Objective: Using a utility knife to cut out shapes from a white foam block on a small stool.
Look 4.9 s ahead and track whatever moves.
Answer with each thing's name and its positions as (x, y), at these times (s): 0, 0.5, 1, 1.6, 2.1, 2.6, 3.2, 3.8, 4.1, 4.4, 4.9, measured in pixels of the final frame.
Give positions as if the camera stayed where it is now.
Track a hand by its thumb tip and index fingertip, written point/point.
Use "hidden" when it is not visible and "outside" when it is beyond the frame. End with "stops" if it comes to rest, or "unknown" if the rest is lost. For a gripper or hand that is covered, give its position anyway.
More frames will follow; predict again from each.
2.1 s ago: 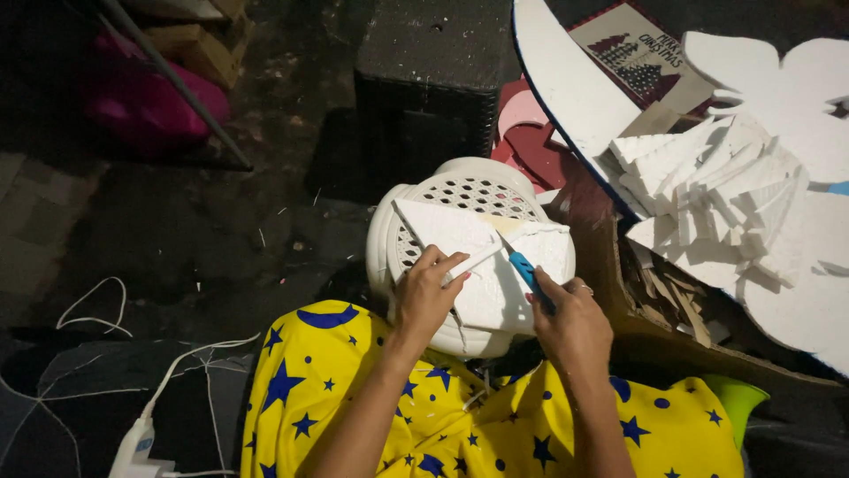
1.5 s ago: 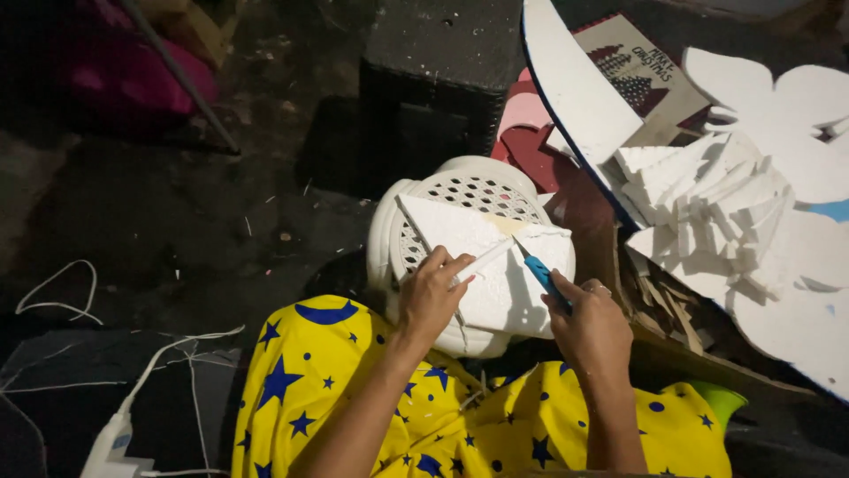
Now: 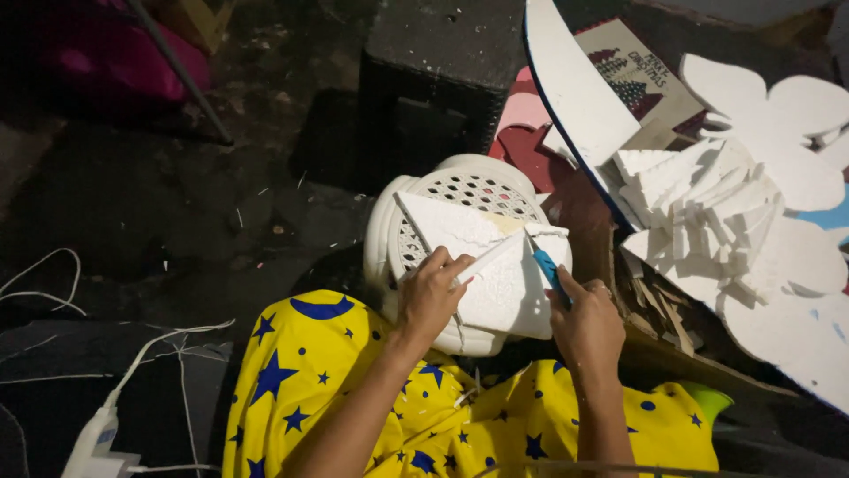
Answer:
blue utility knife: (548, 268) (534, 282) (526, 271) (530, 274) (531, 270) (534, 272) (535, 267) (539, 266) stops
right hand: (550, 295)/(558, 268) (544, 309)/(547, 285) (536, 296)/(538, 269) (543, 300)/(543, 273) (541, 294)/(542, 266) (547, 301)/(548, 271) (544, 293)/(547, 263) (548, 292)/(551, 263) stops

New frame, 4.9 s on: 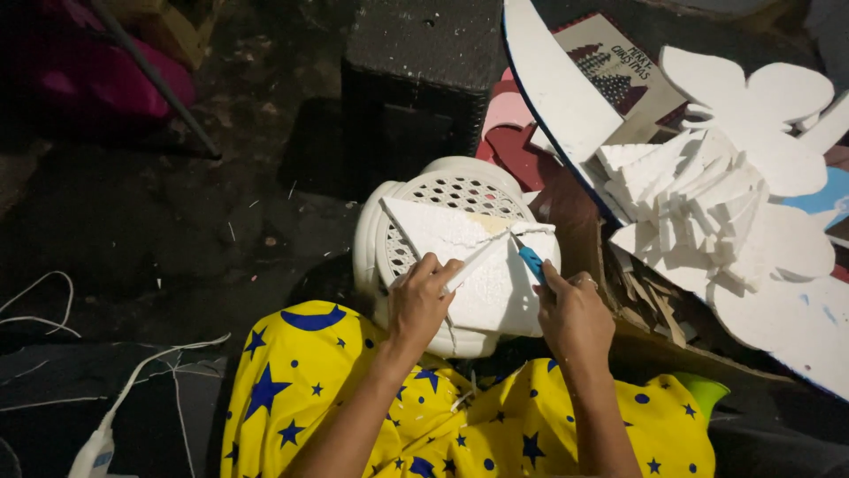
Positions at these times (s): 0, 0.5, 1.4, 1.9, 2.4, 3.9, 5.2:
blue utility knife: (533, 264) (550, 268) (524, 253) (579, 251) (594, 248) (516, 282) (495, 275)
narrow white foam wedge: (475, 262) (472, 260) (474, 269) (485, 265) (490, 278) (448, 266) (454, 272)
left hand: (450, 284)/(459, 268) (448, 284)/(455, 268) (450, 286)/(465, 267) (475, 289)/(471, 270) (480, 299)/(476, 279) (417, 291)/(438, 276) (424, 313)/(449, 289)
right hand: (540, 289)/(544, 263) (557, 289)/(560, 266) (505, 271)/(505, 266) (540, 256)/(538, 250) (561, 243)/(555, 246) (511, 317)/(523, 273) (491, 313)/(505, 274)

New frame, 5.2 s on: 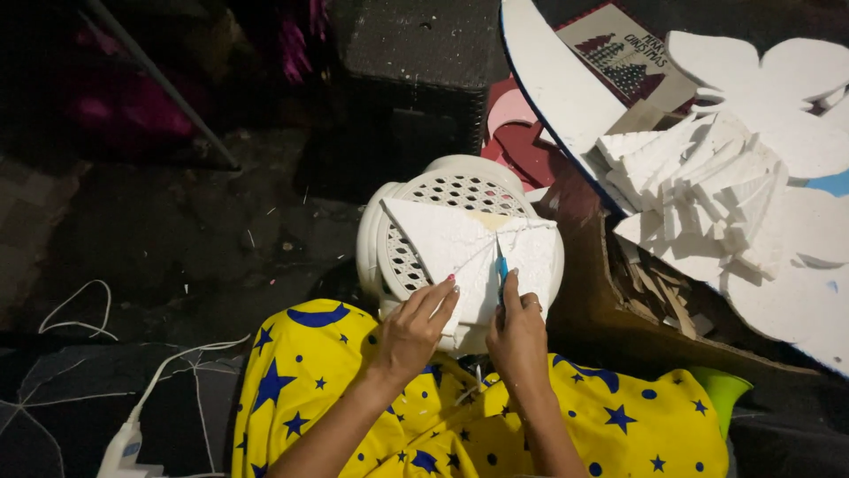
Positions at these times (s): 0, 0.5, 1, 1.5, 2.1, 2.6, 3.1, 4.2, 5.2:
blue utility knife: (503, 275) (501, 277) (499, 279) (505, 283) (514, 284) (523, 288) (535, 290) (508, 274) (513, 274)
narrow white foam wedge: (460, 274) (460, 276) (462, 275) (450, 276) (445, 260) stops
left hand: (432, 314)/(455, 290) (434, 316)/(455, 290) (431, 322)/(455, 290) (432, 309)/(445, 276) (446, 289)/(431, 279) (444, 291)/(438, 274) (441, 297)/(434, 271) (429, 285)/(428, 264) (430, 284)/(433, 263)
right hand: (500, 314)/(513, 274) (499, 320)/(510, 277) (498, 326)/(510, 279) (503, 318)/(515, 280) (518, 313)/(527, 278) (527, 322)/(536, 280) (531, 325)/(543, 286) (528, 320)/(511, 276) (532, 316)/(516, 277)

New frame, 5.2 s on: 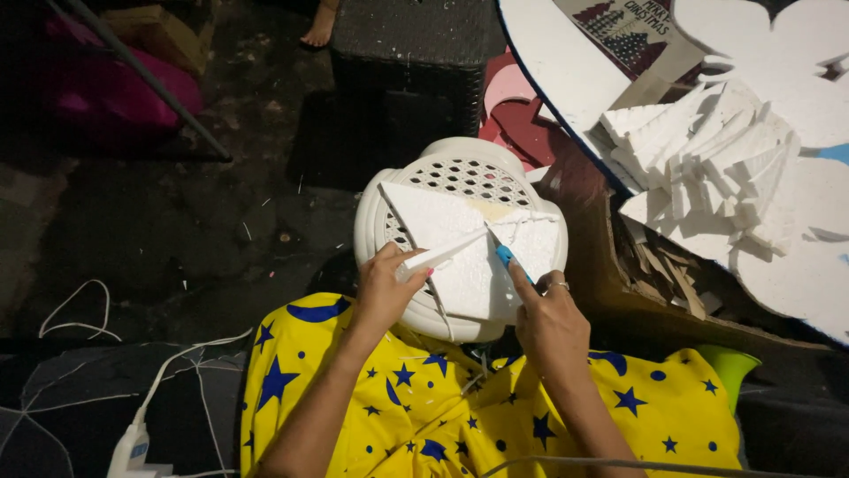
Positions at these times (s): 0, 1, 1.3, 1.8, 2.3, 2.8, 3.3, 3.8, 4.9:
blue utility knife: (509, 260) (520, 258) (510, 263) (513, 267) (510, 265) (510, 264) (514, 263) (522, 275) (542, 283)
narrow white foam wedge: (439, 254) (437, 253) (436, 254) (435, 255) (435, 254) (435, 254) (434, 255) (422, 236) (434, 219)
left hand: (425, 273)/(427, 252) (425, 274)/(422, 253) (425, 275)/(422, 253) (424, 274)/(417, 257) (424, 274)/(417, 258) (424, 273)/(412, 263) (425, 274)/(414, 265) (416, 254)/(407, 250) (423, 239)/(416, 230)
right hand: (529, 303)/(512, 263) (543, 310)/(528, 265) (533, 311)/(518, 268) (538, 314)/(520, 271) (537, 316)/(518, 270) (532, 309)/(513, 264) (533, 309)/(516, 264) (532, 318)/(534, 276) (558, 317)/(570, 293)

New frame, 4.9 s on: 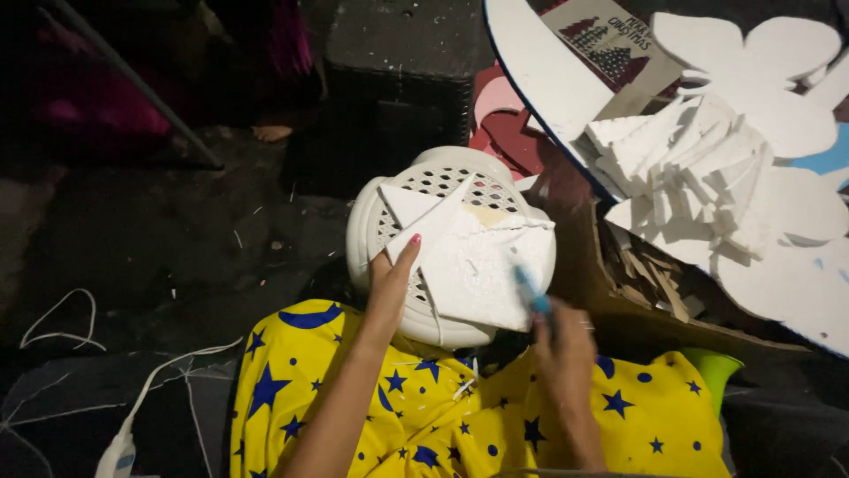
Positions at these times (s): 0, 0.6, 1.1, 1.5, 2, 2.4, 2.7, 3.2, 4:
blue utility knife: (531, 289) (539, 271) (554, 259) (547, 264) (508, 246) (495, 251) (490, 244) (488, 235) (481, 242)
narrow white foam wedge: (427, 227) (431, 227) (431, 228) (466, 243) (469, 268) (469, 265) stops
left hand: (417, 246)/(409, 237) (421, 246)/(415, 251) (434, 255)/(417, 248) (462, 272)/(443, 254) (455, 301)/(451, 296) (464, 245)/(456, 228) stops
right hand: (547, 323)/(558, 300) (553, 305)/(562, 286) (546, 293)/(555, 278) (548, 292)/(552, 279) (514, 271)/(514, 257) (503, 279)/(510, 247) (499, 272)/(504, 236) (497, 263)/(500, 230) (493, 273)/(495, 235)

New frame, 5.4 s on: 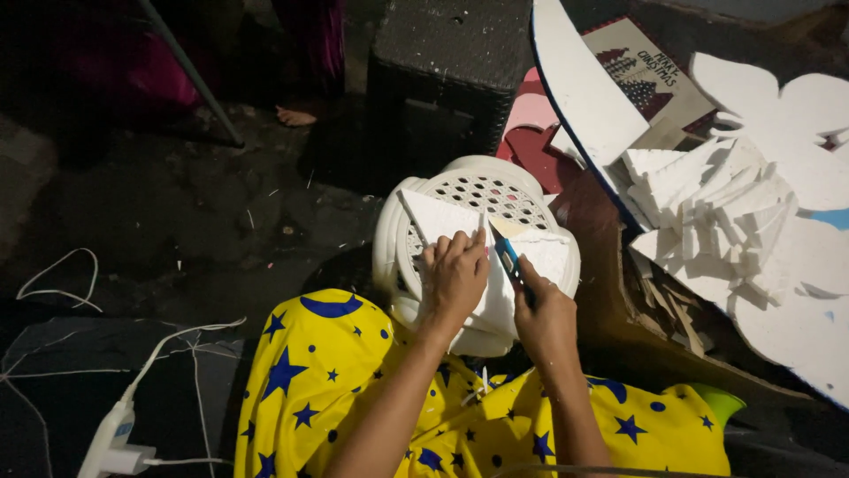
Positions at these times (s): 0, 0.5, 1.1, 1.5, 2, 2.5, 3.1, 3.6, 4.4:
blue utility knife: (509, 260) (509, 270) (510, 277) (510, 287) (517, 297) (508, 268) (507, 287) (512, 289) (514, 308)
narrow white foam wedge: (484, 259) (483, 256) (485, 256) (485, 255) (489, 262) (488, 239) stops
right hand: (519, 293)/(521, 258) (520, 306)/(522, 267) (522, 315)/(524, 276) (520, 323)/(524, 287) (528, 331)/(532, 295) (519, 305)/(522, 266) (518, 324)/(523, 286) (526, 325)/(529, 290) (527, 352)/(528, 310)

